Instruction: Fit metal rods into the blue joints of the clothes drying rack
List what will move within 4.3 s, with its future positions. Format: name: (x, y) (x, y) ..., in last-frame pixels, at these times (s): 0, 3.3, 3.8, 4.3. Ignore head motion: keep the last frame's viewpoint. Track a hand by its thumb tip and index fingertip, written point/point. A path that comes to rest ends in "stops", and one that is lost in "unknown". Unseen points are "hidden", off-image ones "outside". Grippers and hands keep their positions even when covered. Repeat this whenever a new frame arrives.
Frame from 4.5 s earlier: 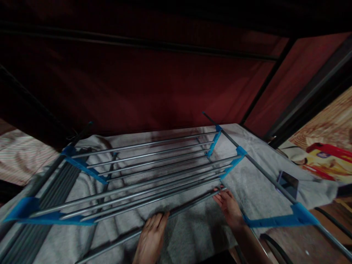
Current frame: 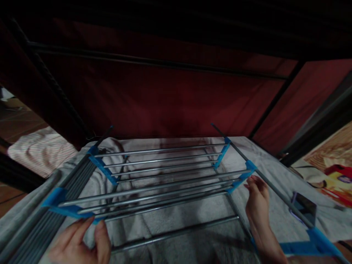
gray metal rod: (173, 203) (161, 217) (158, 220) (158, 219)
left hand: (110, 219)/(102, 217) (60, 214)/(70, 201) stops

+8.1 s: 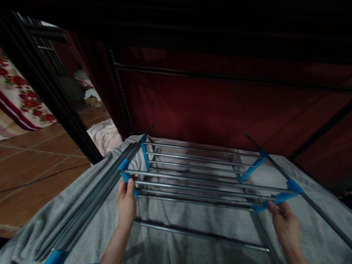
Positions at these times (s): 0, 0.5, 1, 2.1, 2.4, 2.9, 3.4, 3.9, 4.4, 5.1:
metal drying rack with blue joints: (198, 187) (197, 174) (198, 170) stops
gray metal rod: (195, 234) (195, 234) (195, 234) (199, 220) (199, 218) (200, 214) (200, 210) (200, 217) (199, 223) (198, 232)
gray metal rod: (194, 202) (195, 189) (194, 184) stops
left hand: (132, 179)/(134, 178) (142, 165)/(143, 165) (146, 161)/(147, 162) (145, 163)/(147, 163) (145, 179)/(142, 173) (173, 210)/(176, 204) (173, 209)/(175, 205) (169, 218)/(173, 211) (168, 226)/(174, 218) (168, 233)/(175, 225)
right hand: (269, 202)/(270, 204) (262, 186)/(263, 190) (258, 180)/(260, 181) (227, 229)/(223, 220) (223, 234)/(220, 224) (226, 230)/(221, 223) (225, 226)/(221, 221) (228, 232)/(224, 225) (230, 237)/(224, 230) (232, 250)/(227, 239)

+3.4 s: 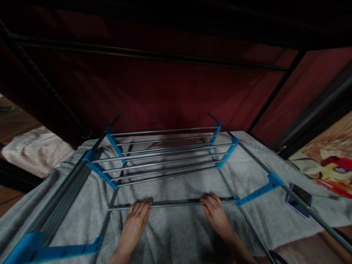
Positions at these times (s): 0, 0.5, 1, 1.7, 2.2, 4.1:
metal drying rack with blue joints: (168, 160) (168, 160) (168, 160) (168, 160) (168, 160) (165, 167)
gray metal rod: (175, 203) (176, 209) (175, 215) (176, 224) (172, 225) (174, 226)
left hand: (150, 210)/(153, 205) (147, 221)/(152, 211) (147, 229)/(153, 219) (148, 236)/(155, 225) (150, 235)/(156, 224) (99, 248)/(101, 242)
right hand: (203, 205)/(199, 202) (206, 210)/(201, 206) (207, 214)/(202, 210) (210, 223)/(205, 216) (200, 228)/(191, 224) (116, 245)/(104, 240)

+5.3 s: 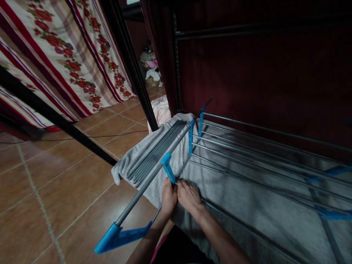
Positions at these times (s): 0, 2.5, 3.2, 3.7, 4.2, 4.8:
metal drying rack with blue joints: (239, 163) (245, 161) (244, 161) (248, 160) (247, 161) (245, 161)
gray metal rod: (234, 223) (228, 215) (226, 211) (231, 213) (235, 219) (235, 221)
left hand: (174, 186)/(176, 179) (177, 180)/(173, 177) (177, 180)/(173, 177) (178, 178)/(174, 173) (183, 193)/(179, 184) (190, 154)/(188, 145)
right hand: (180, 187)/(177, 185) outside unknown

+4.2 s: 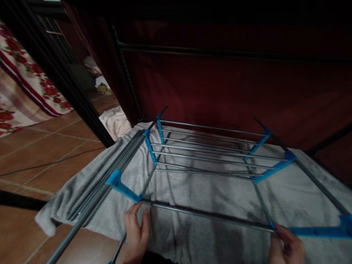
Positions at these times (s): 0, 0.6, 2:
gray metal rod: (202, 173) (202, 174) (194, 167)
left hand: (146, 211)/(142, 202) (153, 165)/(149, 156) (152, 159)/(152, 155)
right hand: (265, 230)/(265, 222) (193, 182)/(184, 175) (182, 167)/(175, 161)

